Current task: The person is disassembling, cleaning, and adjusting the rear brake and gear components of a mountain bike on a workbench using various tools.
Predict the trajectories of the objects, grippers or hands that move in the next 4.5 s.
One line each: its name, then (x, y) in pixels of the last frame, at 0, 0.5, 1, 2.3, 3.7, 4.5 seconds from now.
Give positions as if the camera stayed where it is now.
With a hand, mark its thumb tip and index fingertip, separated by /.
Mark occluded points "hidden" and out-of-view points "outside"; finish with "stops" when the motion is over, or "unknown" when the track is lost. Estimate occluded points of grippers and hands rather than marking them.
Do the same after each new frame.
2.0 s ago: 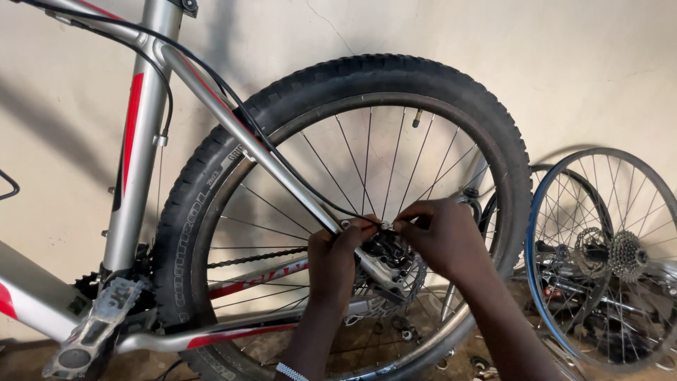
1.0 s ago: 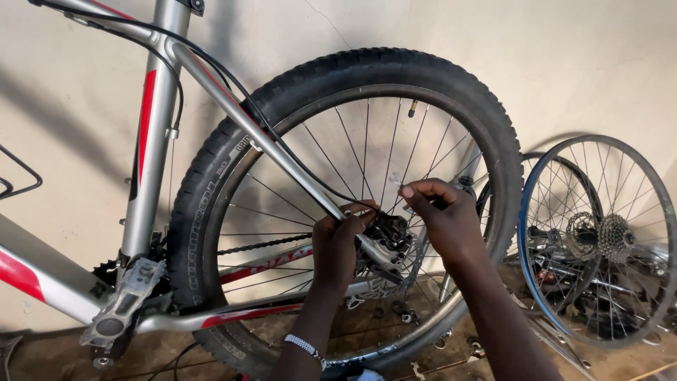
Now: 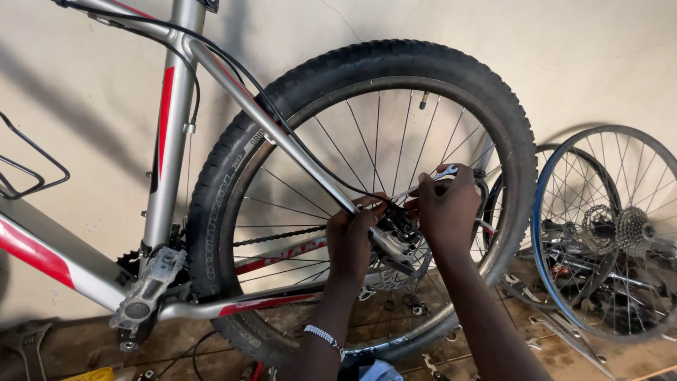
small silver combination wrench: (427, 183) (428, 175) (415, 210) (406, 204) (205, 340) outside
left hand: (377, 215)/(385, 193) (378, 216)/(386, 194) (379, 213)/(385, 192) (380, 216)/(386, 191) (174, 339)/(214, 344) outside
right hand: (424, 176)/(435, 172) (415, 180)/(415, 188) (426, 208)/(420, 223) (420, 203)/(417, 218) (215, 358)/(214, 372) outside

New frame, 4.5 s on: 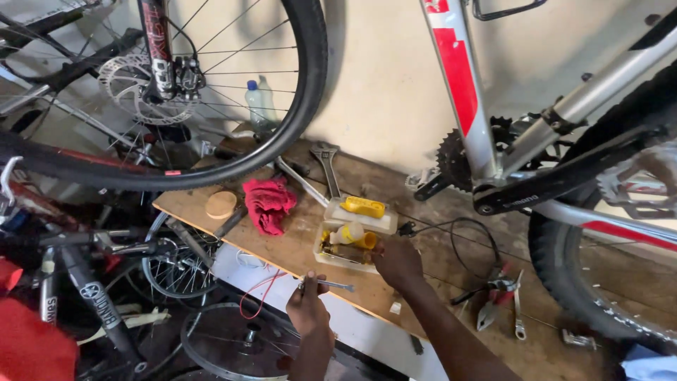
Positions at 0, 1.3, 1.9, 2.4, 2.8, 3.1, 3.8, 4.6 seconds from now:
small silver combination wrench: (332, 285) (331, 272) (327, 271) (332, 276) (330, 272) (331, 260) (339, 221) (324, 247)
second slim silver wrench: hidden hidden hidden hidden hidden (354, 233) (358, 207) (358, 247)
left hand: (309, 273)/(326, 278) (320, 259)/(329, 275) (321, 258)/(329, 279) (320, 258)/(327, 279) (318, 256)/(325, 276) (317, 243)/(328, 258) (317, 213)/(335, 217) (333, 242)/(349, 247)
right hand: (373, 254)/(374, 256) (351, 269)/(353, 271) (322, 259)/(342, 265) (344, 260)/(349, 258) (347, 258)/(347, 260) (353, 237)/(352, 228) (367, 203)/(369, 191) (366, 244)/(365, 242)

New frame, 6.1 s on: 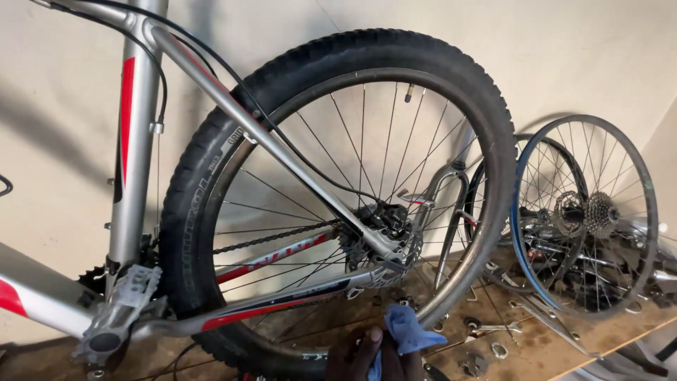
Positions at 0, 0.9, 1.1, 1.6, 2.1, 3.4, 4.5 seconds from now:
small silver combination wrench: hidden (318, 280) (310, 257) (315, 246) hidden (399, 331) (411, 230)
blue cloth: (405, 333) (384, 251) (394, 249) (401, 236) (342, 241) (389, 307) (369, 316)
left hand: (379, 331)/(377, 335) (344, 256)/(346, 249) (337, 231)/(336, 231) (331, 221)/(344, 229) (331, 223)/(345, 235) (369, 306)/(383, 299) (385, 257)/(370, 216)
right hand: (394, 310)/(394, 313) (381, 229)/(380, 208) (373, 222)/(374, 208) (379, 220)/(382, 218) (350, 234)/(343, 221) (389, 337)/(389, 308) (414, 231)/(405, 230)

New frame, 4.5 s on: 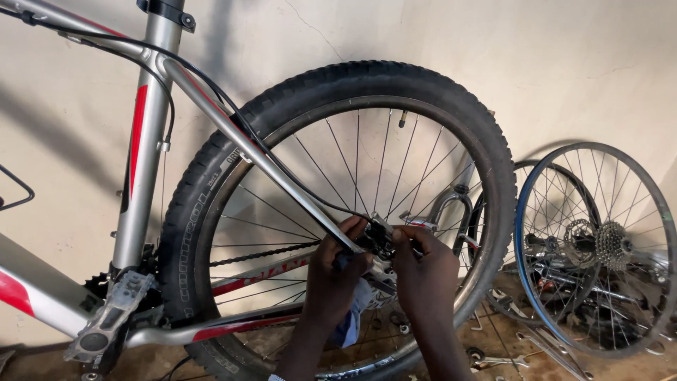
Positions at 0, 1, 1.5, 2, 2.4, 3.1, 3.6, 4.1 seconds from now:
small silver combination wrench: (396, 233) (406, 213) (399, 204) (397, 200) (411, 203) (390, 226) (373, 237) (358, 232)
blue cloth: (353, 312) (354, 303) (353, 306) (354, 307) (352, 309) (355, 296) (351, 297) (334, 321)
left hand: (371, 257)/(359, 220) (366, 255)/(362, 237) (365, 258)/(363, 239) (366, 259)/(363, 240) (366, 258)/(363, 240) (364, 236)/(365, 220) (362, 237)/(362, 220) (347, 238)/(357, 222)
right hand: (398, 234)/(390, 234) (401, 212)/(419, 202) (394, 200)/(410, 191) (382, 194)/(398, 188) (417, 192)/(427, 194) (398, 226)/(395, 231) (380, 261)/(383, 250) (352, 245)/(354, 254)

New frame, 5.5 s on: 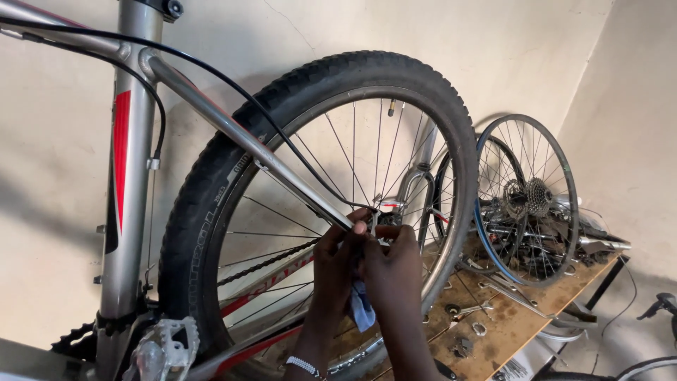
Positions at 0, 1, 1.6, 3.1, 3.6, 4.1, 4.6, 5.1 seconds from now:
small silver combination wrench: (374, 224) (392, 205) (381, 191) (367, 176) (391, 174) (398, 187) (395, 187) (387, 195)
blue cloth: (361, 307) (366, 288) (367, 289) (369, 285) stops
right hand: (372, 233)/(376, 232) (395, 201)/(397, 205) (382, 179)/(393, 179) (368, 175)/(366, 176) (396, 157)/(406, 151) (406, 176)/(416, 169) (404, 172)/(411, 171) (425, 144)/(385, 176)

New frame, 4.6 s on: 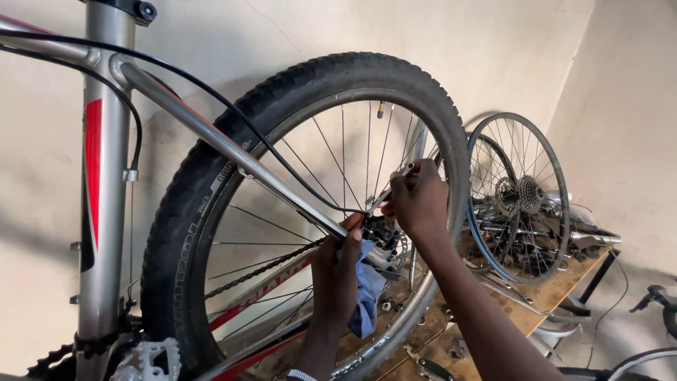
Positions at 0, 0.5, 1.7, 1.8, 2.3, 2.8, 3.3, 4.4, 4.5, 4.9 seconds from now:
small silver combination wrench: (389, 188) (381, 196) (368, 199) (367, 197) (367, 197) (374, 204) (379, 202) (374, 206) (373, 209) (380, 199)
blue cloth: (366, 292) (368, 292) (370, 286) (371, 284) (373, 287) (373, 293) (374, 291) (379, 290) stops
left hand: (356, 234)/(358, 217) (357, 237)/(360, 215) (357, 234)/(364, 218) (357, 235)/(362, 219) (358, 232)/(363, 219) (359, 233)/(363, 218) (362, 234)/(366, 225) (364, 242)/(366, 236) stops
right hand: (398, 172)/(405, 171) (418, 144)/(378, 177) (397, 144)/(366, 160) (396, 138)/(366, 159) (394, 135)/(362, 162) (414, 144)/(375, 169) (423, 149)/(388, 169) (395, 145)/(384, 173) (394, 143)/(380, 170) (434, 147)/(414, 170)

